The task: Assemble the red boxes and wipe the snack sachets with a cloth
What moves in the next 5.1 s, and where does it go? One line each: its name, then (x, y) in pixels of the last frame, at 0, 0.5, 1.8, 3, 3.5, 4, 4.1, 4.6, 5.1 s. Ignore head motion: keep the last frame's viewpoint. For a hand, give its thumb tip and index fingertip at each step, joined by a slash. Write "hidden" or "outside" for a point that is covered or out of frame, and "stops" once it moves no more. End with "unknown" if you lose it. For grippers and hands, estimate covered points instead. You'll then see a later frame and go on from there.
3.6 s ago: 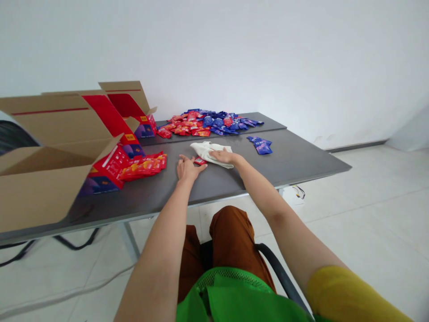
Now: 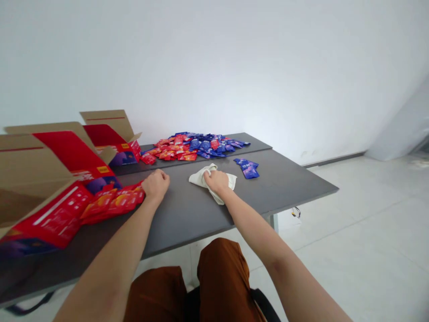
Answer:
white cloth: (210, 181) (211, 179) (211, 179) (198, 184) (201, 177) (201, 187) (203, 192) (199, 179) (194, 186)
red snack sachet: hidden (190, 152) (187, 189) hidden (186, 192) (186, 193) (186, 193) (186, 194) hidden
left hand: (164, 173)/(163, 174) (199, 159)/(192, 152) (187, 200)/(193, 194) (184, 201)/(186, 191) (186, 201)/(185, 184) unknown
right hand: (206, 170)/(211, 177) (201, 171)/(205, 176) (209, 166)/(208, 172) (184, 196)/(183, 186) (185, 186)/(187, 178) (195, 202)/(186, 191) (198, 202)/(188, 192) (192, 189)/(187, 179) (193, 195)/(182, 193)

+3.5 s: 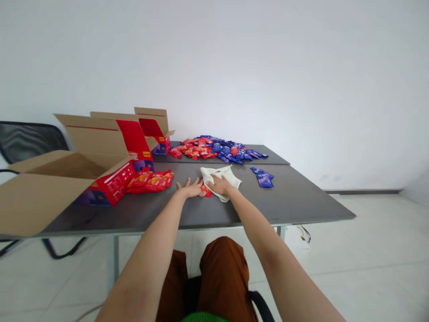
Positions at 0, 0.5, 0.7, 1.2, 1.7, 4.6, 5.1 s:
white cloth: (221, 180) (220, 188) (221, 193) (219, 181) (214, 187) (222, 186) (238, 171)
red snack sachet: (206, 191) (206, 191) (206, 191) (206, 192) hidden (207, 184) (212, 185)
right hand: (206, 185)/(208, 179) (213, 200)/(206, 189) (215, 201)/(208, 190) (211, 188)/(208, 179) (212, 194)/(202, 190) (222, 183)/(220, 182) (248, 169)/(245, 165)

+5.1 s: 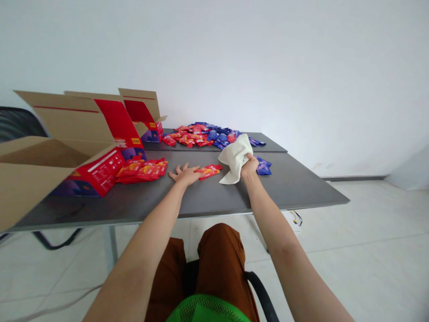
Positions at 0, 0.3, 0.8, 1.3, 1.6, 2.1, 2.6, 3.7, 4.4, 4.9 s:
white cloth: (235, 157) (230, 158) (216, 169) (226, 166) (221, 166) (209, 170) (222, 165) (209, 165) (232, 162) (233, 162)
red snack sachet: (208, 171) (208, 172) (206, 180) (203, 172) (198, 175) (199, 175) (200, 174) hidden (205, 169) (165, 160)
left hand: (203, 174)/(198, 168) (198, 173)/(204, 167) (207, 181)/(205, 176) (204, 180)/(199, 166) (194, 181)/(198, 170) (195, 179)/(197, 175) (197, 181)/(198, 168) unknown
right hand: (246, 154)/(242, 149) (240, 151)/(233, 150) (206, 176)/(206, 170) (214, 171)/(215, 164) (206, 178)/(207, 167) (206, 178)/(200, 179) (211, 177)/(210, 167) (204, 175)/(196, 169) (220, 165)/(219, 164) (220, 166)/(218, 165)

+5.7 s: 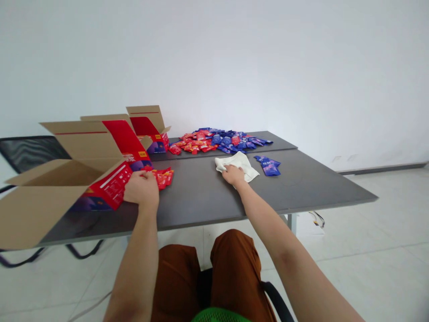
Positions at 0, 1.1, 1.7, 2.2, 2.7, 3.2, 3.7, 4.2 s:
white cloth: (237, 166) (234, 170) (232, 169) (233, 167) (238, 166) (239, 166) (218, 166) (212, 168)
red snack sachet: hidden hidden (206, 147) (203, 153) (207, 167) (208, 178) (202, 178) hidden
red snack sachet: hidden hidden hidden (206, 150) (213, 164) (214, 168) hidden hidden
left hand: (144, 175)/(142, 175) (216, 149)/(213, 148) (210, 149)/(207, 146) (205, 157)/(205, 153) (198, 170)/(204, 165) (206, 181)/(207, 170) (206, 183)/(203, 174) (205, 185)/(202, 171)
right hand: (224, 171)/(223, 170) (212, 180)/(216, 168) (212, 178)/(217, 168) (217, 174)/(218, 169) (222, 171)/(223, 169) (231, 163)/(229, 162) (206, 177)/(205, 168) (204, 179)/(200, 175)

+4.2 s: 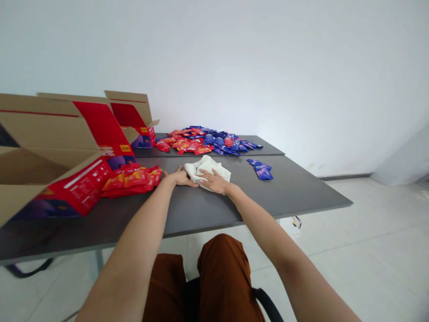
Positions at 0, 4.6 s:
left hand: (199, 188)/(195, 172) (193, 178)/(189, 172)
right hand: (199, 182)/(194, 177) (216, 163)/(208, 169)

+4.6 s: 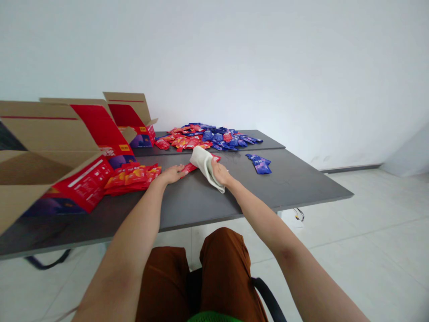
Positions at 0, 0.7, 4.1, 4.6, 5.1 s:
white cloth: (206, 166) (210, 167) hidden hidden (225, 171)
red snack sachet: (190, 167) (188, 174) (128, 166) (128, 171) (123, 173)
left hand: (191, 173)/(187, 168) (189, 182)/(181, 155) (117, 168)/(120, 162) (140, 164)/(123, 161) (137, 168)/(138, 172)
right hand: (212, 157)/(206, 164) (198, 174)/(199, 166) unknown

